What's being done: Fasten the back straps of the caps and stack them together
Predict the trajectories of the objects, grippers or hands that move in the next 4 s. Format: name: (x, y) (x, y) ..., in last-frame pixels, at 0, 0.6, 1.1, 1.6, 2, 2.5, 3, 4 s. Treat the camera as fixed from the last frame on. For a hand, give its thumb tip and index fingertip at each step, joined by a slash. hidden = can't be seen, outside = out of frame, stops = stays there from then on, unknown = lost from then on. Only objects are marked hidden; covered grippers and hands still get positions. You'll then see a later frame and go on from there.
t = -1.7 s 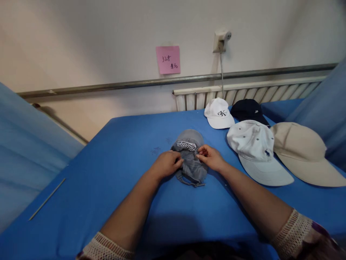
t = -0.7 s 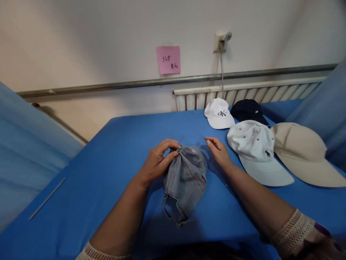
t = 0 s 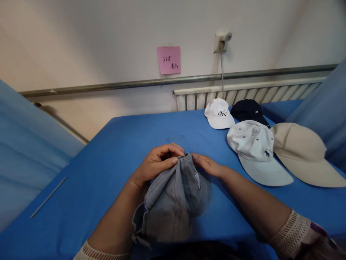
gray Always cap: (173, 199) (192, 161) (185, 169) (188, 172) (188, 170) (190, 168) (204, 147) (208, 137)
left hand: (179, 159)/(182, 157) (177, 146)/(185, 142) (173, 147)/(180, 142) (180, 151)/(187, 146) (177, 148)/(179, 143) (173, 144)/(173, 144) (187, 128)/(188, 128) (190, 137)/(190, 134)
right hand: (193, 156)/(184, 161) (200, 147)/(198, 152) (198, 157)/(203, 162) (196, 154)/(198, 154) (200, 152)/(201, 153) (202, 148)/(201, 151) (219, 129)/(216, 131) (219, 135)/(215, 135)

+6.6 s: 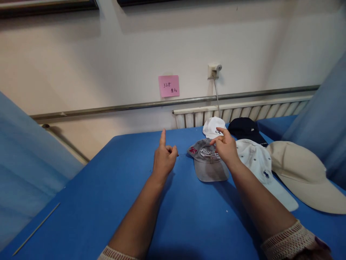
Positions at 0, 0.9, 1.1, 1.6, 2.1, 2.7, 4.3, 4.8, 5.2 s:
gray Always cap: (208, 158) (201, 180) (198, 178) (208, 170) (208, 170) stops
left hand: (176, 147)/(162, 130) (174, 161)/(182, 165) (178, 164)/(181, 166) (182, 171)/(181, 168) (186, 176)/(184, 170) (189, 176)/(188, 170) (188, 174)/(189, 169) (185, 174)/(187, 166) (188, 177)/(190, 170)
right hand: (217, 140)/(216, 128) (205, 161)/(200, 160) (210, 160)/(204, 158) (183, 192)/(181, 177) (190, 176)/(187, 174) (190, 171)/(191, 170) unknown

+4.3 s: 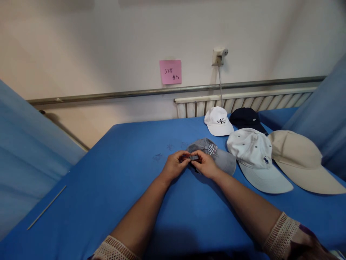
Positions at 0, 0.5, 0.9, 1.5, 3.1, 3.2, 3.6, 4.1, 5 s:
gray Always cap: (211, 155) (211, 155) (211, 154) (211, 155) (197, 160) (198, 161) (164, 168) (144, 153) (149, 152)
pale blue polo cap: (255, 158) (255, 158) (255, 158) (255, 158) (255, 158) (255, 158) (255, 158) (257, 155) (219, 155)
left hand: (189, 160)/(191, 155) (187, 160)/(189, 152) (190, 162)/(192, 156) (189, 162)/(191, 157) (172, 149)/(167, 140) (178, 152)/(177, 144) (205, 179)/(205, 162) (175, 154)/(175, 153) (195, 161)/(196, 153)

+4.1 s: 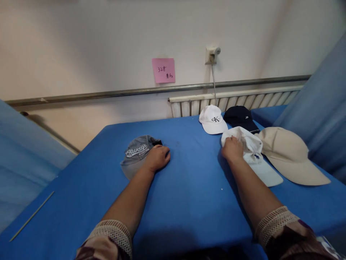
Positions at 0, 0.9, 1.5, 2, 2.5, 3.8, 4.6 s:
pale blue polo cap: (249, 152) (213, 153) (212, 153) (211, 153) (211, 153) (211, 155) (199, 160)
left hand: (170, 154)/(170, 154) (190, 160)/(190, 152) (189, 160)/(187, 155) (185, 153)/(185, 151) (191, 162)/(190, 161) (178, 157)/(179, 156) (169, 155)/(165, 145)
right hand: (227, 146)/(228, 141) (201, 155)/(197, 153) (201, 155)/(198, 154) (196, 151)/(195, 149) (199, 145)/(199, 145) (193, 158)/(195, 154) (216, 145)/(218, 150)

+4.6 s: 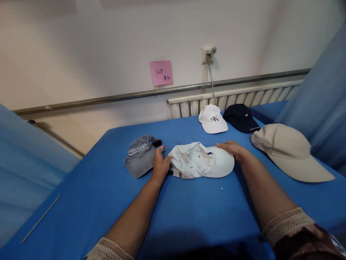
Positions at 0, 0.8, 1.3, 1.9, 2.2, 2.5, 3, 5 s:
pale blue polo cap: (199, 160) (172, 140) (147, 154) stops
white CK cap: (212, 118) (212, 118) (212, 118) (194, 128) (197, 140) (202, 139) (203, 147) hidden
left hand: (168, 156)/(164, 146) (162, 147)/(159, 145) unknown
right hand: (216, 145)/(218, 149) (196, 150)/(194, 148) (215, 131)/(219, 128) (220, 136)/(220, 134) (224, 136)/(224, 133) (198, 153)/(193, 144) (191, 163)/(186, 151) unknown

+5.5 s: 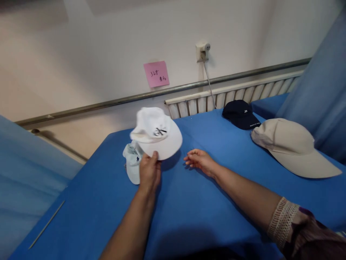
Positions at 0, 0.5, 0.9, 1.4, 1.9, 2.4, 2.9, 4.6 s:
white CK cap: (156, 134) (139, 150) stops
beige cap: (291, 146) (291, 146) (295, 147) (211, 148) (201, 142) (202, 139) (202, 140) (196, 152)
left hand: (157, 151)/(156, 147) (130, 167)/(119, 160) (169, 164)/(170, 157) (195, 166)/(197, 156) (196, 166)/(198, 163) (202, 164)/(201, 162) (204, 166)/(200, 164) (179, 151)/(181, 151)
right hand: (187, 156)/(188, 155) (245, 134)/(254, 125) (272, 139)/(267, 138) (220, 148)/(215, 148) (201, 153)/(194, 152) (197, 149)/(197, 152) (198, 153)/(197, 153) (219, 133)/(218, 134)

